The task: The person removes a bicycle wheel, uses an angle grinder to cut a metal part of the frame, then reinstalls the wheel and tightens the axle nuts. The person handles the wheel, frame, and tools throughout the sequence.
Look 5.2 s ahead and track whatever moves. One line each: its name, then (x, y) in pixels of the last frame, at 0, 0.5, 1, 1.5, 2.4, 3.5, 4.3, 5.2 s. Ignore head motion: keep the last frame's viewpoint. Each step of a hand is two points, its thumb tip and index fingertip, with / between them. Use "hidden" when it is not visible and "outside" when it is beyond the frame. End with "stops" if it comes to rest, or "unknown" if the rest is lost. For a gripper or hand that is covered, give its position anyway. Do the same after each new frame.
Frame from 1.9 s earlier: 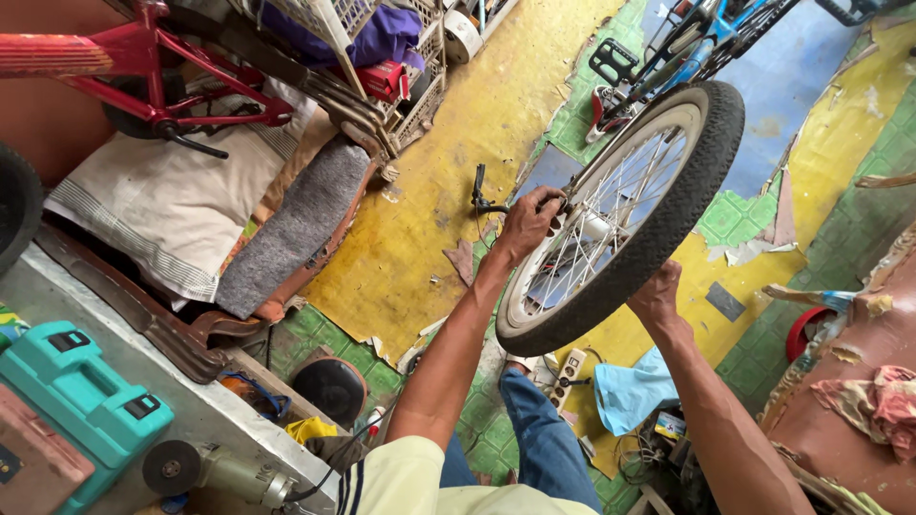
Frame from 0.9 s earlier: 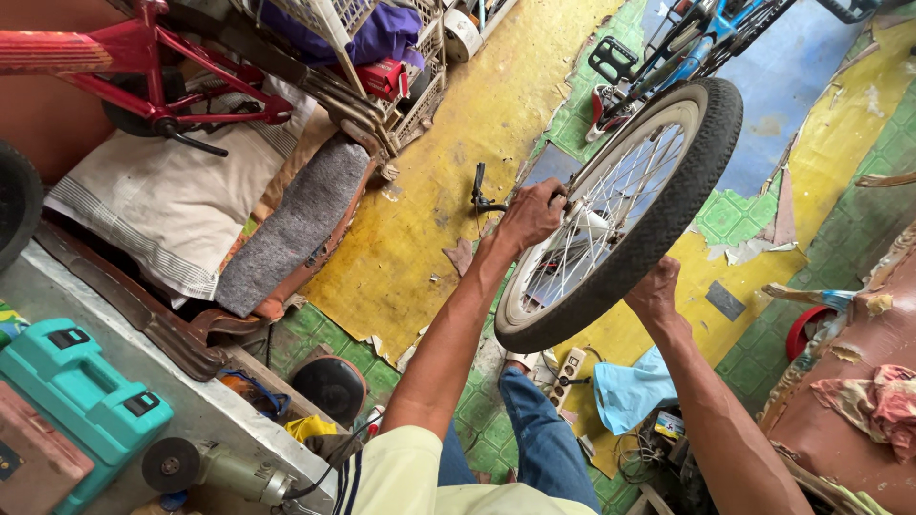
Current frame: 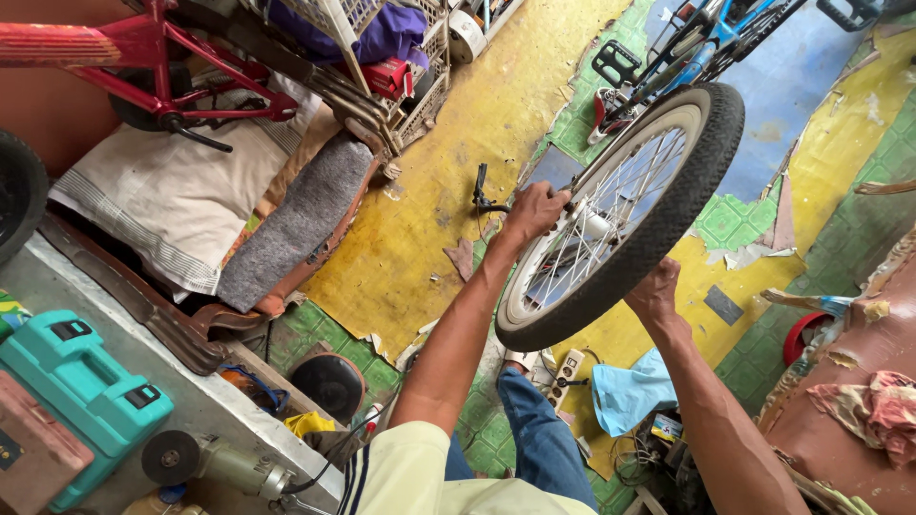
bicycle wheel with black tire and white rim: (620, 217) (619, 218) (603, 213) (580, 201) (629, 243) (678, 276) (659, 261) (644, 246)
left hand: (574, 187)/(557, 199) (568, 189)/(564, 196) (563, 193)/(558, 196) (547, 182)/(542, 182) (568, 198)/(578, 211) (602, 240)/(608, 249) (601, 257)/(606, 253) (581, 245)/(588, 235)
right hand: (662, 246)/(640, 243) (650, 243)/(633, 243) (612, 250)/(621, 247) (587, 236)/(594, 228) (696, 262)/(697, 254) (647, 218)/(654, 195) (670, 245)/(734, 186) (640, 245)/(686, 192)

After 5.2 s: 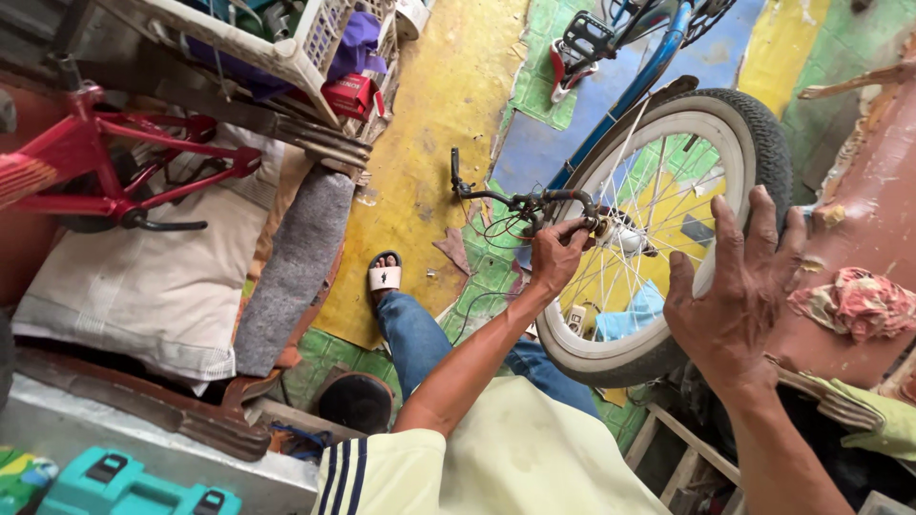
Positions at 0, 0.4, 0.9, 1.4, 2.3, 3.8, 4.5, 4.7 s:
bicycle wheel with black tire and white rim: (660, 237) (647, 234) (617, 222) (602, 218) stops
left hand: (584, 231)/(587, 219) (569, 225)/(576, 209) (565, 220)/(568, 202) (564, 193)/(565, 211) (566, 198)/(566, 195) (565, 207)/(565, 193) (571, 215)/(568, 201) (570, 218)/(567, 200)
right hand: (676, 258)/(719, 206) (680, 259)/(714, 209) (674, 247)/(689, 220) (618, 240)/(617, 229) (611, 238)/(611, 235) (614, 236)/(614, 234) (614, 239)/(617, 240) (614, 241)/(617, 242)

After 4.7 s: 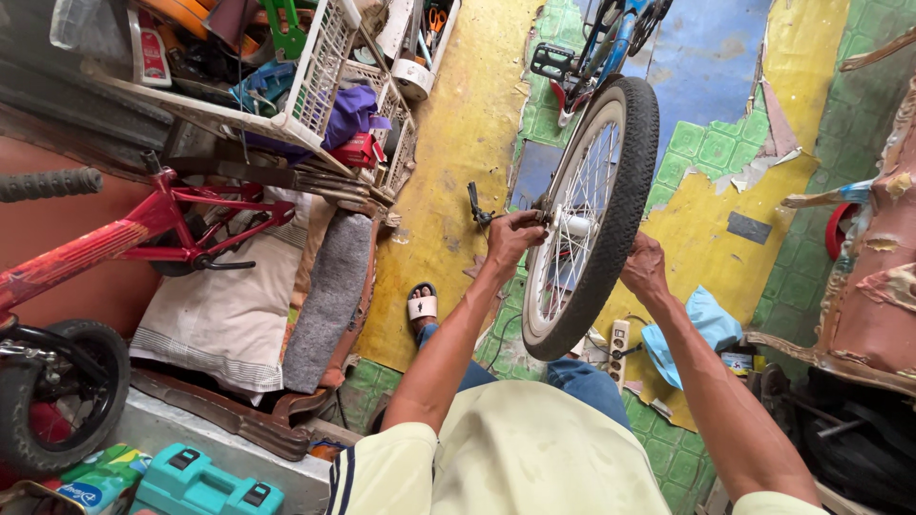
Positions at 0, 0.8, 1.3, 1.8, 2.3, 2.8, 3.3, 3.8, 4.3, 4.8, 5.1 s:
left hand: (549, 221)/(547, 205) (544, 214)/(547, 208) (544, 217)/(544, 207) (546, 213)/(546, 205) (544, 205)/(544, 205) (536, 200)/(539, 212) (539, 199)/(540, 217) (538, 201)/(545, 205) (540, 213)/(547, 200) (541, 215)/(541, 198) (546, 204)/(546, 208)
right hand: (604, 238)/(610, 240) (608, 242)/(610, 243) (606, 243)/(608, 242) (607, 242)/(612, 243) (596, 231)/(601, 229) (595, 231)/(592, 223) (596, 232)/(595, 226) (592, 231)/(594, 220) (592, 232)/(594, 219) (593, 233)/(597, 224) (595, 234)/(600, 226)

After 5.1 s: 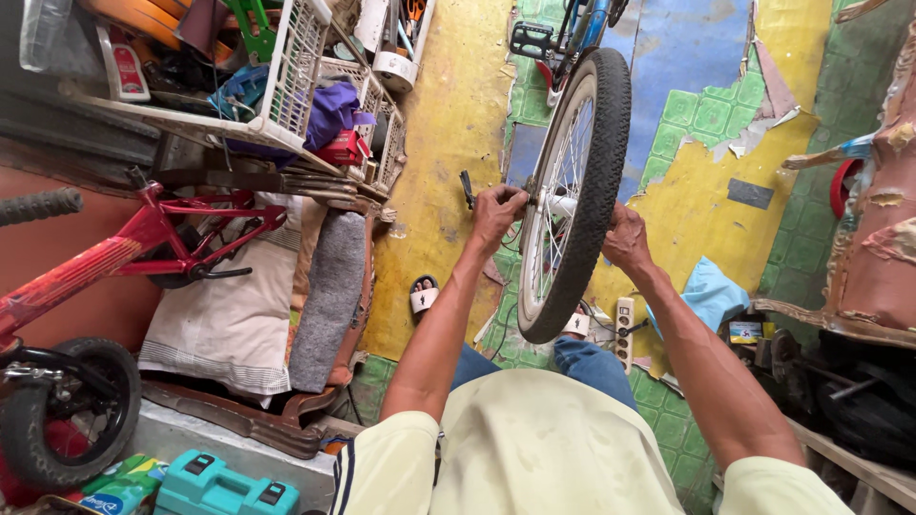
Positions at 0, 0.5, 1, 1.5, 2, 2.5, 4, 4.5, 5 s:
bicycle wheel with black tire and white rim: (574, 196) (575, 197) (567, 199) (560, 197) (554, 199) (556, 198) (541, 194) (534, 184) (532, 179)
left hand: (532, 186)/(533, 189) (530, 183)/(529, 200) (529, 187)/(526, 198) (565, 125)/(557, 125) (587, 144)/(547, 116) (582, 185)/(544, 147) (540, 174)/(506, 141) (523, 168)/(497, 157) (530, 167)/(502, 155)
right hand: (585, 212)/(590, 204) (584, 214)/(589, 202) (592, 210)/(590, 202) (574, 191)/(577, 178) (570, 248)/(580, 229) (557, 222)/(564, 211) (541, 225)/(547, 208) (534, 209)/(541, 204) (535, 205)/(538, 199)

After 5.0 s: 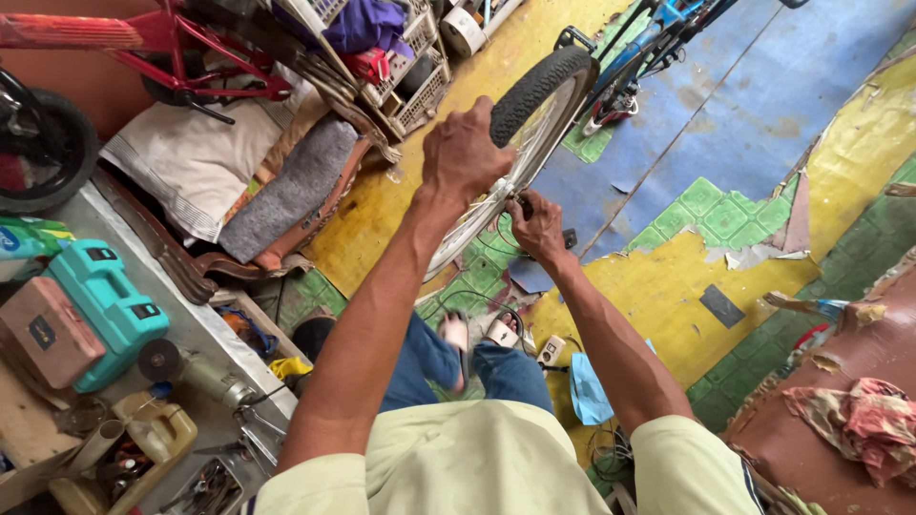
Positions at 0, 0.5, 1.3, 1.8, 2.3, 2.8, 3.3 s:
bicycle wheel with black tire and white rim: (504, 162) (514, 156) (471, 198) (466, 220) stops
left hand: (502, 146)/(485, 124) (514, 148)/(491, 124) (416, 232)/(395, 215) (300, 360)/(294, 360) (309, 429)/(298, 430) (316, 423)/(309, 419) (319, 424)/(312, 416)
right hand: (509, 199)/(516, 196) (514, 209)/(534, 197) (419, 304)/(418, 296) (335, 366)/(334, 358) (303, 421)/(305, 409) (301, 424)/(311, 410) (304, 420)/(316, 416)

